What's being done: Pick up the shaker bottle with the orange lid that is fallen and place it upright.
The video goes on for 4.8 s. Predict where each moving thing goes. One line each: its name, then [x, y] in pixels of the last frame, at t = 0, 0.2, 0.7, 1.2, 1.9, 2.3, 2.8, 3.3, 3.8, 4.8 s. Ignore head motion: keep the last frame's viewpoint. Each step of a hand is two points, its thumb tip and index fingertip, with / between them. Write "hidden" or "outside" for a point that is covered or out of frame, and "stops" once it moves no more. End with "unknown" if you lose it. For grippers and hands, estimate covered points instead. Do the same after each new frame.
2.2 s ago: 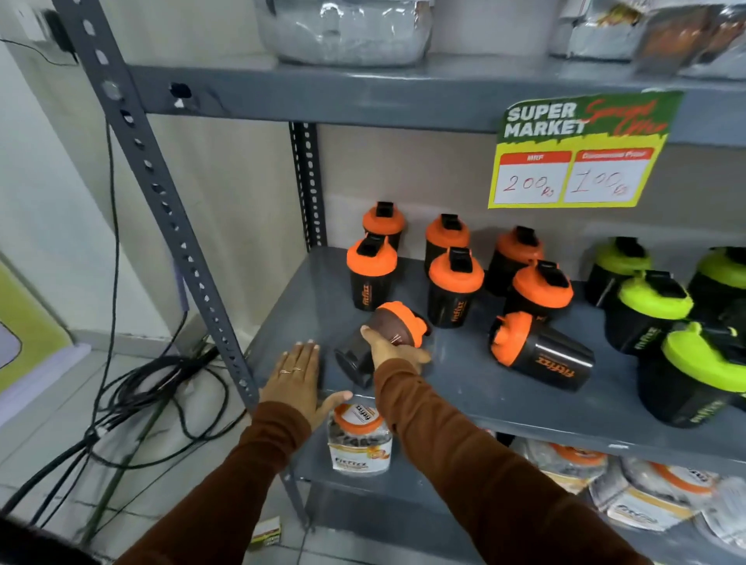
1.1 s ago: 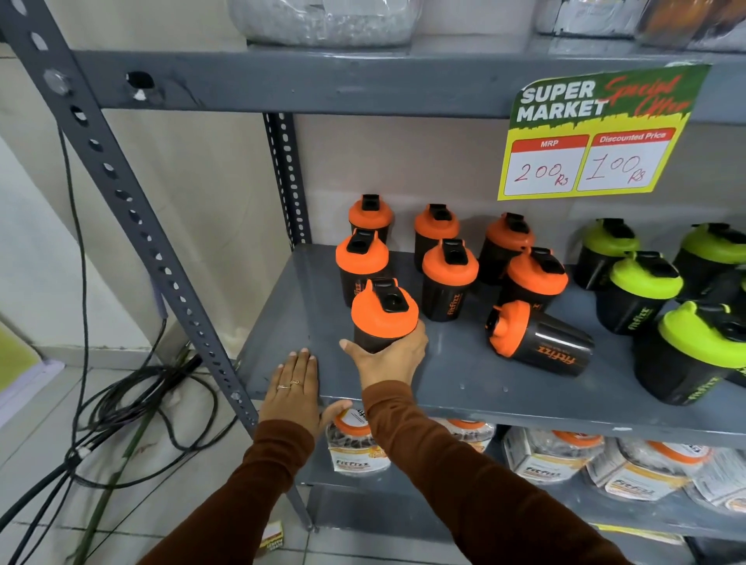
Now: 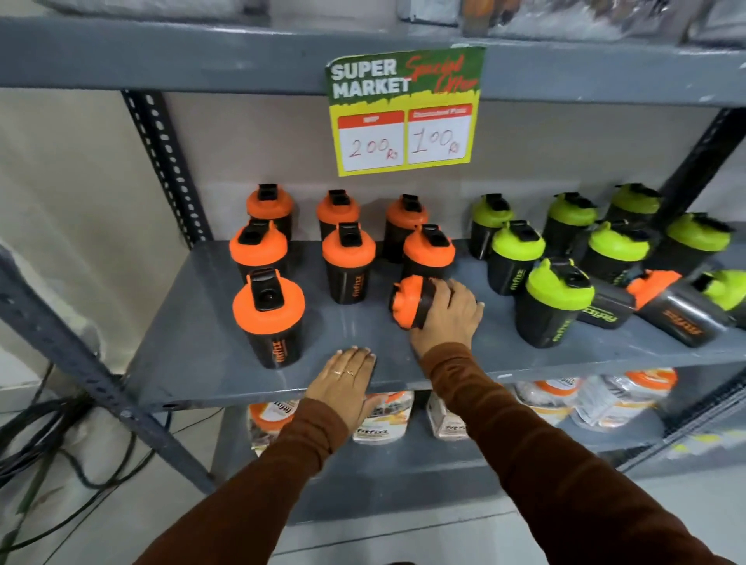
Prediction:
black shaker bottle with orange lid: [431, 304] [434, 304] [402, 303] [375, 302] stops
black shaker bottle with orange lid: [678, 308] [678, 308] [678, 308] [678, 308] [678, 308] [692, 301] [677, 298] [708, 300] [492, 295] [450, 308]
left hand: [382, 396]/[363, 375] [380, 388]/[366, 374] [371, 364]/[359, 374] [360, 378]/[362, 370] [502, 372]/[472, 370] [506, 386]/[474, 376] [507, 368]/[491, 337] [511, 365]/[494, 335] [447, 402]/[422, 387] [470, 406]/[459, 376]
right hand: [417, 330]/[439, 284] [434, 337]/[446, 291] [401, 336]/[420, 290] [355, 334]/[385, 305] [571, 344]/[586, 365] [657, 310]/[663, 283] [672, 329]/[693, 292] [669, 328]/[745, 298] [479, 344]/[500, 282] [504, 359]/[494, 355]

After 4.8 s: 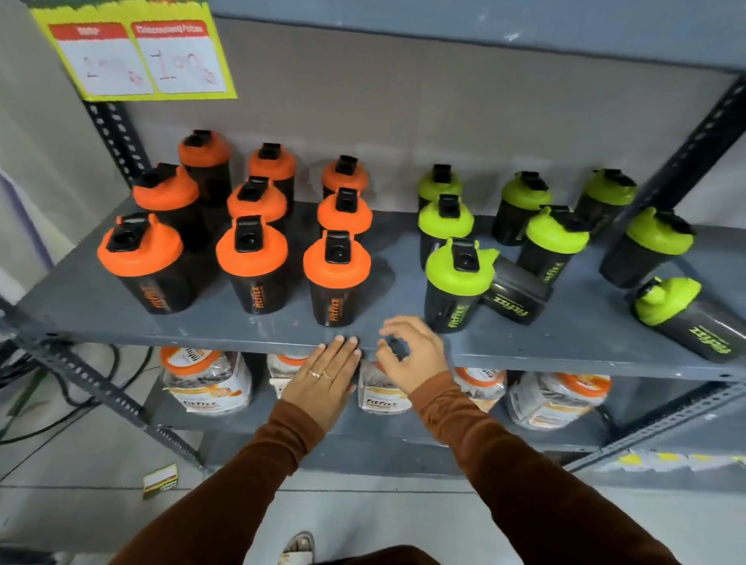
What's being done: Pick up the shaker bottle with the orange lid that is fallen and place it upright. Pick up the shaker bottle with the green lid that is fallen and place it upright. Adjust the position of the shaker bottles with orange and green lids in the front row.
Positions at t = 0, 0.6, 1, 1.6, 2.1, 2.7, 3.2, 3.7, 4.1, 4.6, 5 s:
black shaker bottle with orange lid: [147, 264] [147, 264] [147, 264] [147, 264] [147, 264] [147, 264] [147, 264] [147, 264] [147, 264] [170, 264] [161, 263]
black shaker bottle with orange lid: [254, 264] [254, 264] [254, 264] [254, 264] [254, 264] [254, 264] [254, 264] [254, 264] [254, 264] [276, 262] [265, 266]
black shaker bottle with green lid: [513, 289] [509, 282] [542, 284] [556, 293] stops
left hand: [348, 380]/[348, 349] [406, 366]/[390, 352] [400, 367]/[385, 351] [421, 357]/[398, 329] [436, 351]/[392, 354] [419, 365]/[393, 342] [429, 348]/[412, 314] [358, 344]/[359, 329] [200, 292]/[130, 282] [195, 307]/[126, 261] [187, 300]/[151, 270]
right hand: [380, 337]/[380, 333] [508, 310]/[532, 261] [529, 314]/[575, 284] [559, 342]/[585, 303] [692, 332]/[712, 308] [666, 306]/[726, 297] [645, 345]/[677, 349] [389, 355]/[381, 346] [245, 310]/[287, 274] [249, 303]/[311, 262] [235, 305]/[287, 272]

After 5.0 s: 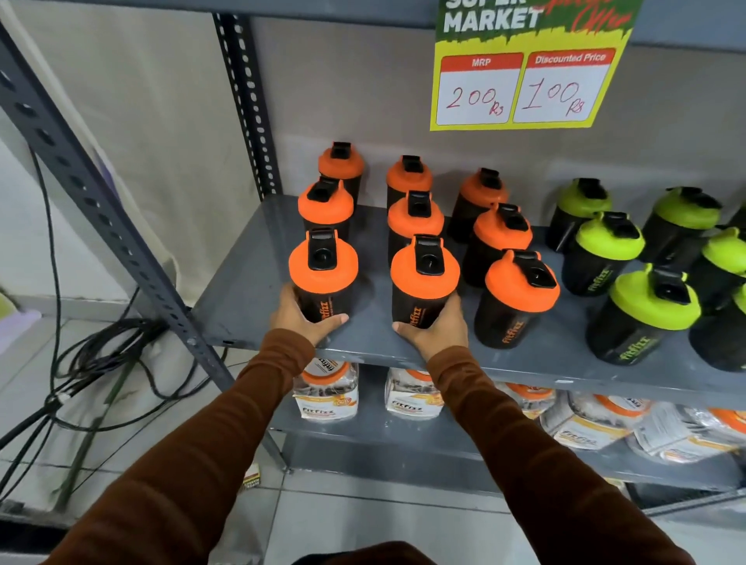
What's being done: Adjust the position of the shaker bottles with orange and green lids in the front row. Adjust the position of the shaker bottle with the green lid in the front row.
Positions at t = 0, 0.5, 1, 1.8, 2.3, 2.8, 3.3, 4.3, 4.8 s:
black shaker bottle with orange lid: [323, 278] [317, 282] [313, 282] [302, 284] stops
black shaker bottle with orange lid: [516, 298] [516, 298] [516, 298] [516, 298] [511, 297] [518, 302] [518, 301] [560, 312] hidden
black shaker bottle with green lid: [642, 316] [642, 316] [642, 316] [642, 316] [638, 315] [640, 317] [633, 316] [619, 318] [619, 318]
left hand: [345, 316]/[305, 285] [336, 327]/[306, 288] [336, 333]/[295, 281] [530, 351]/[461, 297] [525, 332]/[472, 304] [531, 340]/[483, 316] [527, 340]/[480, 314] [691, 405]/[646, 386] outside/[680, 320]
right hand: [394, 322]/[438, 290] [388, 331]/[422, 308] [385, 338]/[424, 300] [596, 351]/[661, 345] [607, 360]/[628, 337] [613, 361]/[625, 344] [612, 359]/[621, 339] [689, 399]/[691, 383] outside

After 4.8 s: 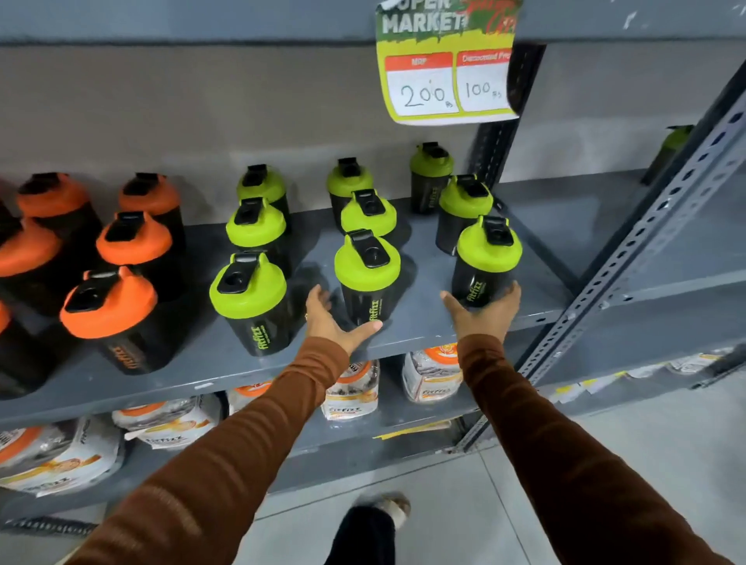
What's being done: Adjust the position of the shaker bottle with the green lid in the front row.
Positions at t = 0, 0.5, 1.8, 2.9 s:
left hand: [377, 324]/[323, 286] [383, 313]/[349, 284] [397, 328]/[357, 291] [394, 333]/[359, 294]
right hand: [441, 296]/[507, 283] [443, 286]/[499, 271] [466, 299]/[505, 279] [468, 302]/[505, 282]

